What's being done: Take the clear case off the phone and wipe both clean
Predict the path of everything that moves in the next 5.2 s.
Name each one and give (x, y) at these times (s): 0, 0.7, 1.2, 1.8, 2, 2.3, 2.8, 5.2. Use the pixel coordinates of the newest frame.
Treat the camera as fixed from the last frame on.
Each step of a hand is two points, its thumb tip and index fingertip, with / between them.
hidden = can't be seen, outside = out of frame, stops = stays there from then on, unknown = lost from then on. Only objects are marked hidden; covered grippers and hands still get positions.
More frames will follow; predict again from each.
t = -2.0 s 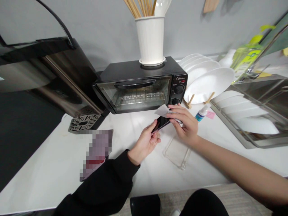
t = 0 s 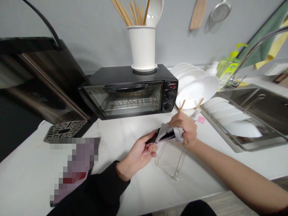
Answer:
lilac smartphone: (162, 136) (157, 132) (155, 131) (150, 135) (163, 131) (163, 129) (157, 129) hidden
white cleaning wipe: (170, 131) (167, 126) (165, 124) (163, 126) (169, 117) (165, 107) (162, 108) (164, 124)
left hand: (153, 132)/(151, 140) (151, 133)/(148, 136) (148, 134)/(147, 135) (151, 134)/(149, 139) (153, 131)/(165, 143) (152, 126)/(169, 143) (149, 124)/(168, 139) unknown
right hand: (183, 138)/(167, 131) (175, 128)/(167, 123) (172, 126)/(164, 120) (170, 129)/(164, 124) (174, 113)/(171, 119) (173, 108)/(166, 107) (167, 111)/(163, 105) (161, 128)/(156, 124)

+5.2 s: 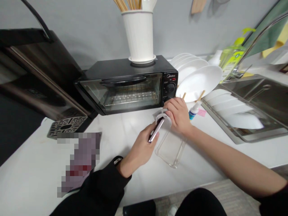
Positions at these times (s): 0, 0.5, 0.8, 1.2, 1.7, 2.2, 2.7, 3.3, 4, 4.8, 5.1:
lilac smartphone: hidden hidden (155, 130) (150, 132) (151, 124) (162, 130) (158, 126) (151, 133) (156, 132) (160, 133) (156, 131)
white cleaning wipe: (163, 118) (145, 140) (157, 124) (152, 128) (156, 116) (162, 107) (162, 107) (159, 116) (160, 115) (162, 112) (161, 112)
right hand: (161, 122)/(156, 118) (153, 141)/(147, 131) (159, 129)/(151, 122) (161, 121)/(156, 117) (156, 117)/(153, 122) (163, 104)/(167, 114) (161, 107)/(161, 115) (156, 116)/(157, 120) (155, 117)/(158, 117) (161, 109)/(165, 119) (159, 111)/(161, 120)

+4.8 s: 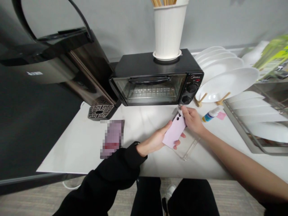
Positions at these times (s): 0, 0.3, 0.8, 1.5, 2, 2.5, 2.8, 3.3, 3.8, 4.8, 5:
lilac smartphone: (175, 130) (172, 127) (170, 126) (170, 128) (169, 129) (172, 131) (171, 132) (172, 134) (167, 127) (164, 128) (165, 122)
white cleaning wipe: (179, 110) (178, 111) (177, 109) (177, 109) (175, 113) (177, 113) (175, 118) (186, 117) (175, 112) (163, 116) (165, 124)
left hand: (171, 118)/(184, 127) (168, 116)/(181, 123) (168, 116)/(180, 124) (168, 116)/(180, 125) (168, 117)/(178, 126) (170, 120)/(182, 134) (170, 120)/(182, 134) (176, 123)/(179, 137) (167, 115)/(170, 110) (153, 111)/(168, 111) (154, 111)/(169, 113)
right hand: (179, 108)/(180, 117) (176, 110)/(177, 117) (176, 112)/(173, 115) (177, 108)/(174, 115) (173, 116)/(172, 114) (173, 114)/(176, 116) (171, 119)/(173, 115) (185, 114)/(186, 123) (176, 115)/(167, 109) (162, 131)/(159, 114) (160, 134)/(156, 122)

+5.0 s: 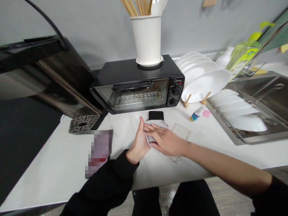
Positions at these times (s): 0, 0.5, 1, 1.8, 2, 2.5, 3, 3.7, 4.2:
lilac smartphone: (156, 126) (154, 132) (151, 125) (153, 129) (152, 125) (150, 124) (154, 128) (154, 127) (155, 132)
white cleaning wipe: (155, 129) (156, 126) (154, 132) (157, 119) (154, 129) (153, 125) (157, 120) (152, 132) (158, 115)
left hand: (143, 117)/(158, 116) (142, 115)/(155, 116) (140, 114)/(155, 115) (140, 112)/(155, 112) (139, 112)/(154, 113) (137, 112)/(153, 111) (142, 113)/(158, 114) (142, 112)/(155, 114) (145, 113)/(158, 114)
right hand: (151, 140)/(146, 128) (152, 149)/(147, 122) (153, 149)/(145, 126) (155, 148)/(146, 126) (155, 150)/(146, 129) (156, 151)/(146, 131) (155, 145)/(148, 123) (154, 148)/(146, 128) (154, 137)/(149, 120)

